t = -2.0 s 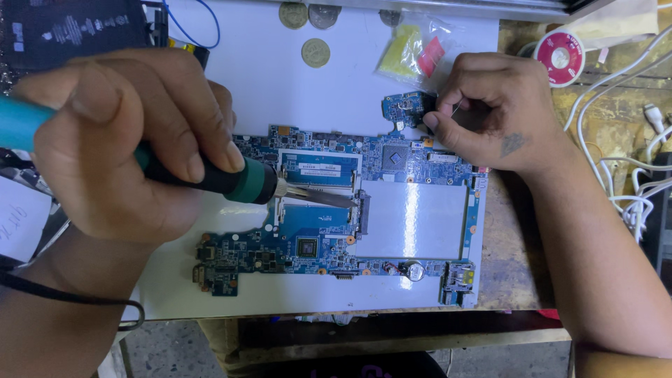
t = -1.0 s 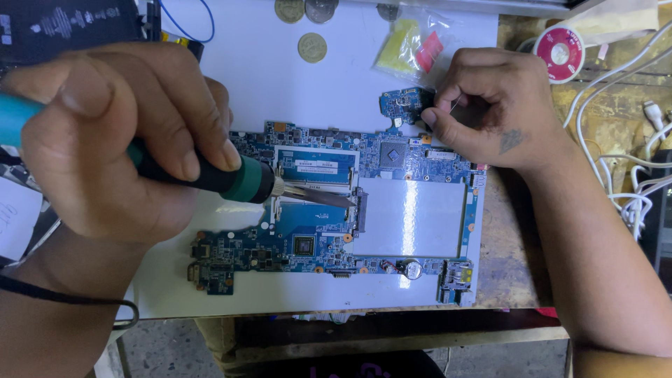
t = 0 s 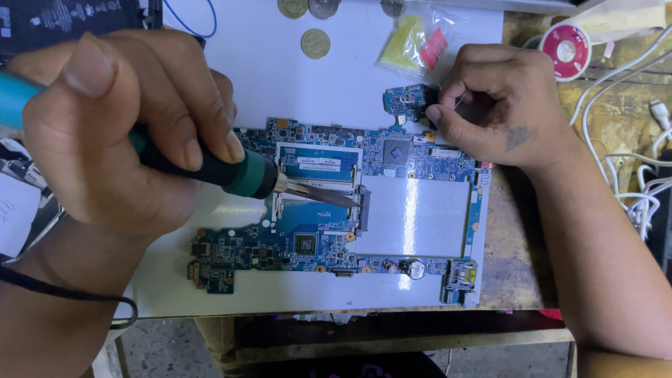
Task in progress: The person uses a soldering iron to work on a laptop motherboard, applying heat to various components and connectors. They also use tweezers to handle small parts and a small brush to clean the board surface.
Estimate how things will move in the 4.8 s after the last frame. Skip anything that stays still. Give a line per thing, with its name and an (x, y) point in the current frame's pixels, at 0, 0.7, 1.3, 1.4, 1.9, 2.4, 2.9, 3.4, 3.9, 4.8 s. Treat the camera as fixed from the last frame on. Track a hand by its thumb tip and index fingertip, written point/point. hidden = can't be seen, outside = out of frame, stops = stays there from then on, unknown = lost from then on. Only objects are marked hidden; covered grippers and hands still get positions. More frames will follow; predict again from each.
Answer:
teal and black soldering iron: (214, 170) (214, 167) (214, 153) (215, 162) (212, 161) (208, 156) (202, 153) (205, 154) (178, 110) (152, 88)
left hand: (94, 67)/(172, 154) (101, 64)/(172, 145) (104, 39)/(162, 146) (100, 45)/(165, 144) (93, 38)/(165, 140) (86, 37)/(163, 132) (73, 37)/(157, 123) (77, 35)/(160, 128) outside/(123, 107) outside/(112, 69)
right hand: (436, 113)/(452, 109) (435, 110)/(451, 108) (436, 113)/(453, 110) (434, 112)/(450, 109) (436, 111)/(450, 109) (437, 112)/(454, 110) (437, 111)/(453, 109) (435, 109)/(454, 109) (438, 111)/(463, 111) (441, 108)/(481, 106)

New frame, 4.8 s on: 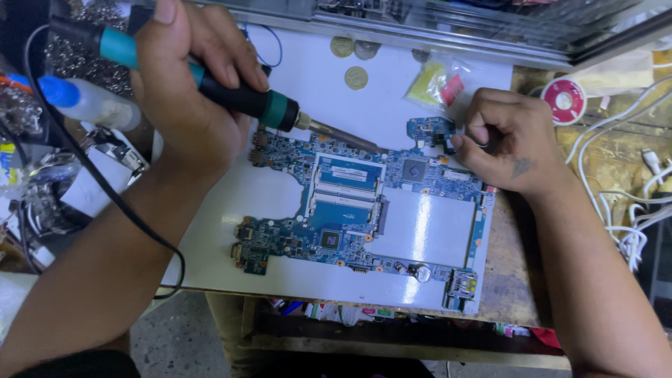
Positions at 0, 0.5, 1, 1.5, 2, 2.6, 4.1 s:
teal and black soldering iron: (244, 100) (246, 107) (255, 106) (257, 112) (270, 128) (276, 134) (276, 134)
left hand: (160, 18)/(217, 84) (186, 32)/(225, 101) (201, 32)/(231, 102) (202, 32)/(233, 105) (210, 42)/(234, 115) (223, 37)/(247, 117) (232, 39)/(247, 121)
right hand: (459, 140)/(494, 141) (453, 149)/(480, 135) (456, 144)/(480, 143) (462, 146)/(500, 140) (463, 140)/(497, 137) (461, 141)/(496, 139) (471, 132)/(494, 137)

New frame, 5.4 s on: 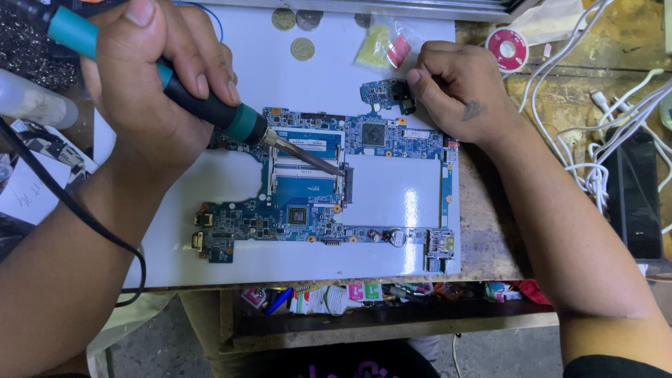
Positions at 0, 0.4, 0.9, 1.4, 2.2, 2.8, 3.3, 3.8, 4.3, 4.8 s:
teal and black soldering iron: (213, 110) (213, 110) (209, 111) (212, 112) (212, 114) (212, 115) (211, 116) (214, 118) (215, 123) (219, 126)
left hand: (138, 13)/(185, 95) (140, 13)/(186, 94) (138, 23)/(182, 103) (139, 18)/(184, 96) (132, 14)/(183, 100) (134, 15)/(179, 102) (132, 13)/(177, 103) (138, 18)/(182, 104) (137, 18)/(184, 111) (158, 31)/(189, 115)

